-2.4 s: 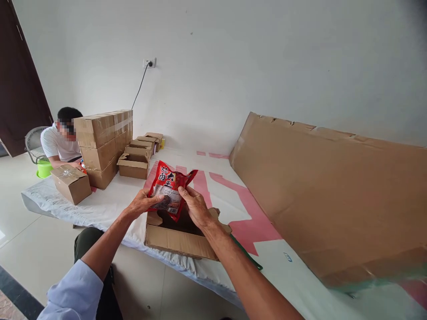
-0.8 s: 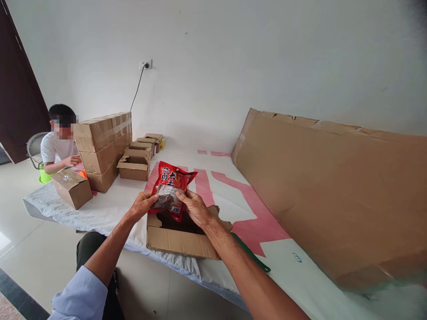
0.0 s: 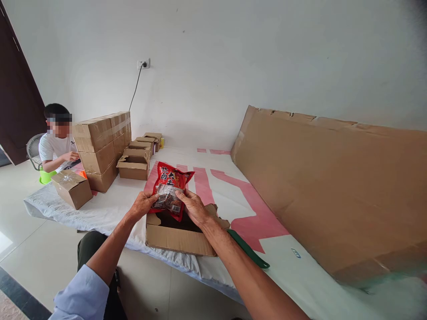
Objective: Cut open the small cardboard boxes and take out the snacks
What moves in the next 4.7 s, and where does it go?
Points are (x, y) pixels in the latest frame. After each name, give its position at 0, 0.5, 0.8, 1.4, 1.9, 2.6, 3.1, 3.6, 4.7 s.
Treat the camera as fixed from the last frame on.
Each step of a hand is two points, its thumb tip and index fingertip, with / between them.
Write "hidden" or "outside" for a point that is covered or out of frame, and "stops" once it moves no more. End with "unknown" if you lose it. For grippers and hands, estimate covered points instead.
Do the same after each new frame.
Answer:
red snack bag: (171, 190) (172, 190) (170, 187) (210, 172) (225, 185) (191, 220) (143, 178) hidden (155, 176)
small cardboard box: (183, 231) (183, 231) (183, 231) (183, 230) (180, 227) (155, 214) (123, 195) (130, 182) hidden
left hand: (163, 195)/(164, 200) (164, 197)/(164, 202) (165, 198)/(165, 200) (184, 239)/(177, 233) (171, 239)/(176, 238) (139, 232)/(144, 235) (115, 212)/(118, 217) (126, 193)/(129, 191) unknown
right hand: (176, 191)/(172, 188) (178, 191)/(174, 187) (177, 192)/(174, 184) (209, 186)/(211, 188) (223, 201)/(230, 201) (192, 217)/(191, 214) (149, 181)/(146, 176) (154, 180)/(153, 178) (203, 235)/(198, 236)

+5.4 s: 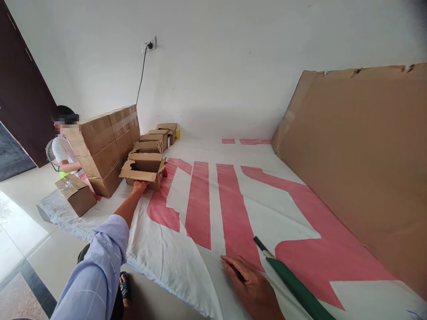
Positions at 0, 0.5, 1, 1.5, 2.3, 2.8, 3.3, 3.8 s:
small cardboard box: (144, 171) (141, 174) (136, 181) stops
small cardboard box: (76, 195) (76, 195) (76, 195) (126, 214) (152, 233) (169, 239) (173, 241) (175, 251)
green utility knife: (294, 284) (294, 284) (294, 284) (294, 284) (294, 284) (290, 280) (264, 261) (230, 274)
right hand: (225, 263)/(218, 261) (225, 265)/(219, 263) (227, 270)/(223, 268) (228, 273)/(224, 271) (256, 275)/(252, 269) (288, 290)/(294, 284) (261, 269)/(262, 268) (229, 276)/(224, 273)

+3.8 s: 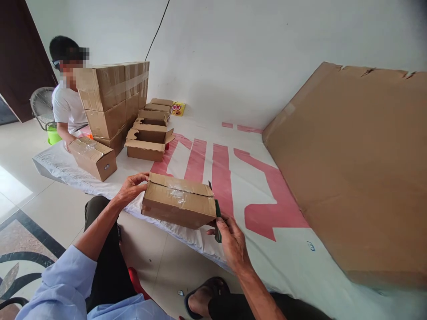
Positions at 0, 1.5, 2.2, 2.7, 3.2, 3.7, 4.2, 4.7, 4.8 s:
green utility knife: (218, 216) (182, 182) (198, 182) (200, 185) (269, 209) (255, 216) (301, 246) stops
left hand: (154, 186)/(150, 185) (153, 191)/(158, 184) (151, 190)/(159, 182) (152, 190)/(160, 182) (154, 195)/(159, 170) (152, 206)/(159, 168) (149, 204)/(159, 173) (152, 204)/(159, 173) (162, 200)/(160, 181)
right hand: (217, 217)/(211, 217) (187, 183)/(188, 189) (201, 185)/(203, 190) (199, 186)/(200, 193) (270, 215)/(263, 210) (237, 211)/(238, 202) (191, 219)/(205, 188) (194, 221)/(200, 191) (189, 220)/(190, 193)

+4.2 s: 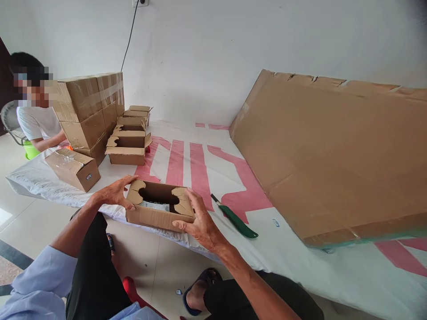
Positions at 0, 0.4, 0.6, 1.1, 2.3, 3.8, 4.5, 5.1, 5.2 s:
green drink carton: (155, 206) (155, 206) (155, 206) (155, 206) (152, 208) (156, 179) (152, 174) (155, 171) (155, 170)
left hand: (134, 210)/(141, 178) (136, 209)/(141, 179) (145, 204)/(142, 186) (125, 184)/(133, 171) (142, 220)/(138, 200) (145, 173)/(147, 162) (156, 182)/(159, 170) stops
right hand: (173, 218)/(183, 187) (177, 220)/(178, 190) (172, 220)/(170, 194) (187, 204)/(187, 206) (175, 210)/(170, 212) (170, 181)/(162, 184) (152, 186)/(151, 183) (153, 183)/(152, 179) (153, 182)/(152, 179)

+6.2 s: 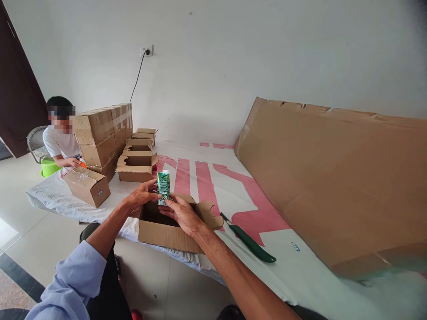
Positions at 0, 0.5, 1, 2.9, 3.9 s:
small cardboard box: (175, 226) (175, 226) (173, 224) (132, 185) (137, 173)
green drink carton: (163, 188) (165, 189) (184, 181) hidden hidden
left hand: (166, 199)/(170, 185) (167, 201)/(170, 181) (155, 195)/(157, 187) (123, 202)/(124, 195) (142, 185)/(140, 190)
right hand: (162, 200)/(161, 196) (163, 202)/(164, 195) (185, 194)/(185, 185) (150, 181)/(150, 181) (187, 227)/(180, 224)

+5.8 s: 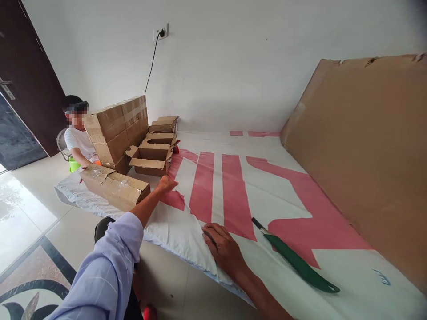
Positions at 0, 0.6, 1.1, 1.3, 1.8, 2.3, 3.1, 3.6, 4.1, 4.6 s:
small cardboard box: (125, 191) (142, 198) (145, 200) (154, 205) (166, 213) (162, 208) (175, 219) (176, 223) stops
green utility knife: (296, 260) (296, 260) (275, 241) (276, 240) (275, 235) (250, 226) (237, 236) (192, 208) (172, 199) (170, 198)
right hand: (205, 234)/(200, 232) (218, 230)/(211, 226) (272, 243)/(279, 242) (273, 244)/(281, 244) (274, 240)/(276, 235) (246, 229)/(244, 226) (239, 230)/(235, 234) (194, 210)/(196, 214) (177, 202)/(176, 204) (176, 200)/(178, 206)

